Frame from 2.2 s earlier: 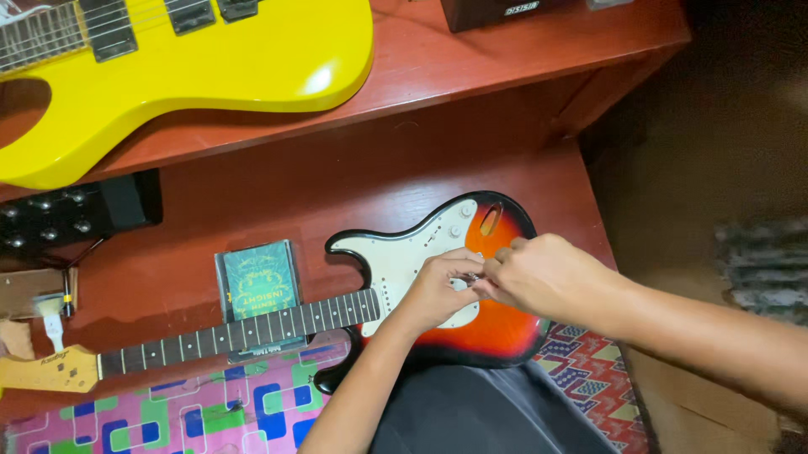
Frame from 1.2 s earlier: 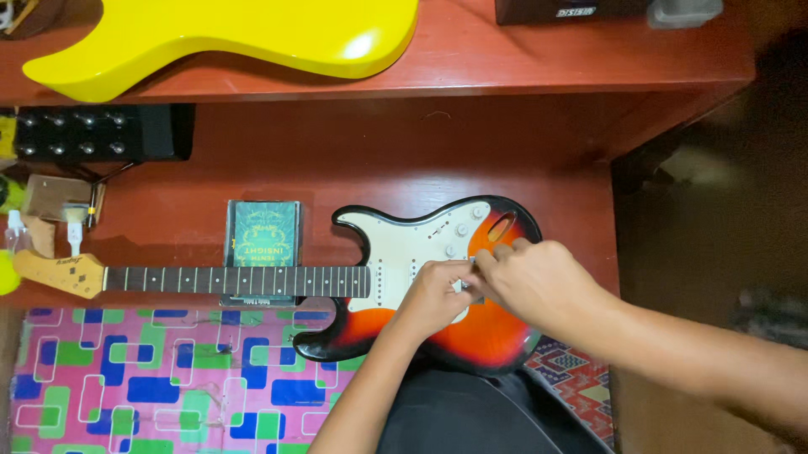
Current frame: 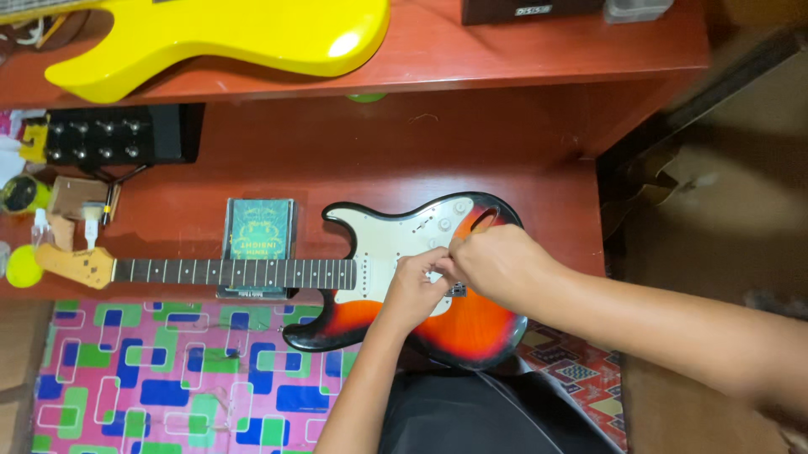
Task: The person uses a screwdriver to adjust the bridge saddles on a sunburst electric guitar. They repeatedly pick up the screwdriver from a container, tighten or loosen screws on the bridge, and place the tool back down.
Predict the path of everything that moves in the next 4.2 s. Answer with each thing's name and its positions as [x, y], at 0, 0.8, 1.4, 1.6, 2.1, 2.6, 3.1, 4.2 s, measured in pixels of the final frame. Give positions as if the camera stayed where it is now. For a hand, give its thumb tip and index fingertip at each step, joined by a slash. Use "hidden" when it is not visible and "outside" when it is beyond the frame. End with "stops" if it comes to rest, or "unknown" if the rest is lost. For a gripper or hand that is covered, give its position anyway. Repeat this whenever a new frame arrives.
red-handled screwdriver: hidden hidden hidden [464, 257] [452, 251] [119, 368] outside outside
left hand: [453, 275]/[458, 279] [454, 269]/[459, 260] [460, 269]/[471, 266] [462, 270]/[475, 259] [438, 262]/[454, 250] [96, 391]/[128, 374] outside outside
right hand: [460, 261]/[473, 263] [473, 252]/[473, 255] [478, 258]/[476, 256] [486, 255]/[484, 261] [450, 265]/[464, 254] [107, 382]/[127, 372] outside [22, 265]/[25, 262]

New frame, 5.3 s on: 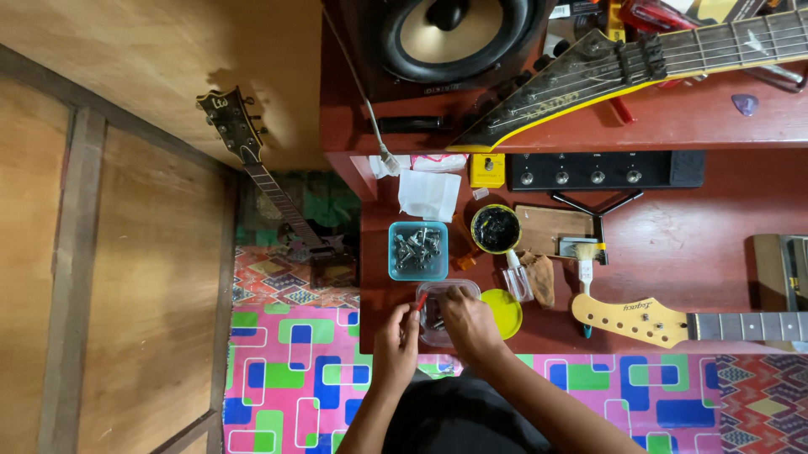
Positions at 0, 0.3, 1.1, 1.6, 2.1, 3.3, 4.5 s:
red-handled screwdriver: [419, 303] [419, 301] [411, 303] [463, 311] [620, 391] outside outside
small metal screw: hidden hidden hidden [527, 246] [697, 357] hidden hidden
left hand: [416, 315]/[422, 310] [419, 314]/[420, 314] [419, 312]/[415, 312] [467, 325]/[460, 332] [621, 404]/[612, 398] outside outside
right hand: [448, 344]/[442, 305] [449, 310]/[444, 304] [490, 235]/[492, 239] [540, 249]/[533, 248] [711, 378]/[707, 363] outside outside

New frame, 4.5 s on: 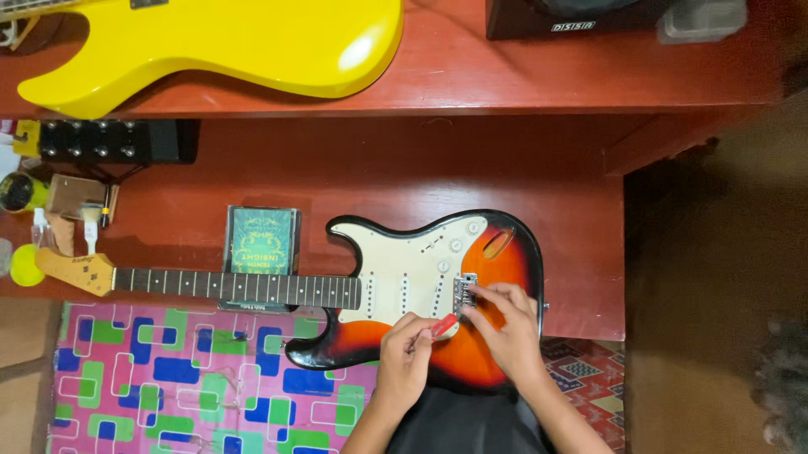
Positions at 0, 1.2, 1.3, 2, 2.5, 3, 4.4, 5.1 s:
red-handled screwdriver: [442, 327] [514, 336] [516, 335] [480, 304] [482, 302] [481, 298] [475, 286] [471, 299]
left hand: [428, 329]/[447, 325] [454, 302]/[457, 297] [454, 301]/[456, 297] [466, 309]/[470, 294] [486, 316]/[486, 297] [484, 309]/[486, 295] [475, 302]/[484, 290] [466, 308]/[482, 296]
right hand: [465, 312]/[470, 287] [514, 340]/[514, 325] [514, 338]/[514, 325] [466, 308]/[482, 304] [494, 318]/[488, 304] [484, 314]/[484, 299] [498, 324]/[477, 282] [488, 307]/[495, 302]

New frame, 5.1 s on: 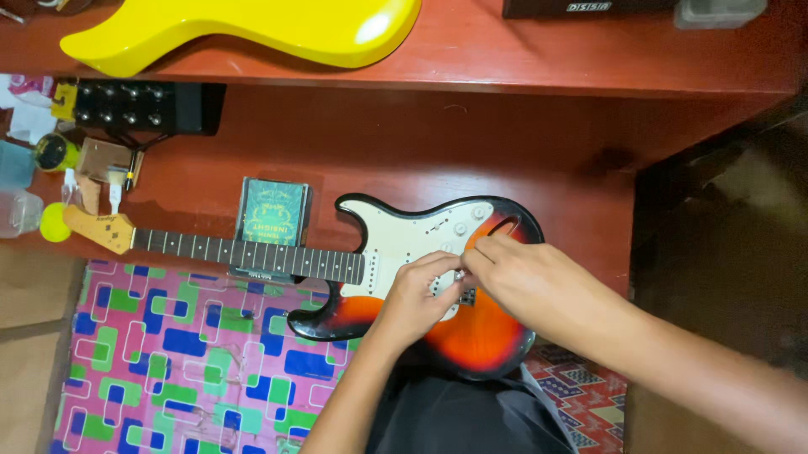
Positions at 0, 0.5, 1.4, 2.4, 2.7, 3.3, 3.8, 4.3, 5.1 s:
left hand: [459, 282]/[474, 270] [463, 282]/[476, 283] [464, 278]/[469, 277] [455, 276]/[467, 280] [459, 277]/[470, 276] [453, 263]/[471, 257] [454, 274]/[473, 279] [452, 278]/[462, 284] [470, 278]/[479, 265]
right hand: [478, 279]/[486, 274] [469, 273]/[481, 267] [475, 271]/[485, 277] [487, 291]/[486, 283] [479, 264]/[502, 281] [481, 287]/[488, 270] [479, 284]/[488, 280] [461, 294]/[470, 275] [488, 269]/[486, 266]

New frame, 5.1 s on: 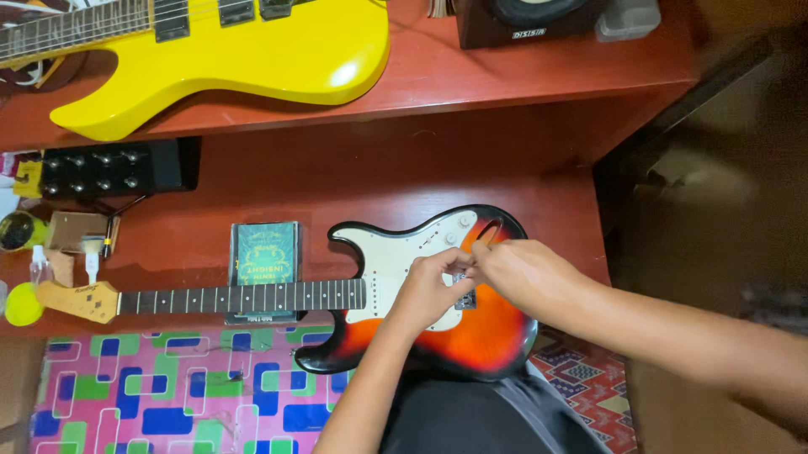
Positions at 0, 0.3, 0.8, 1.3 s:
red-handled screwdriver: [470, 269] [449, 276] [415, 287] [383, 297]
left hand: [475, 279]/[480, 266] [470, 280]/[481, 271] [475, 280]/[495, 276] [393, 301]/[397, 285]
right hand: [489, 269]/[487, 266] [490, 263]/[485, 266] [472, 259]/[497, 262] [489, 297]/[477, 278]

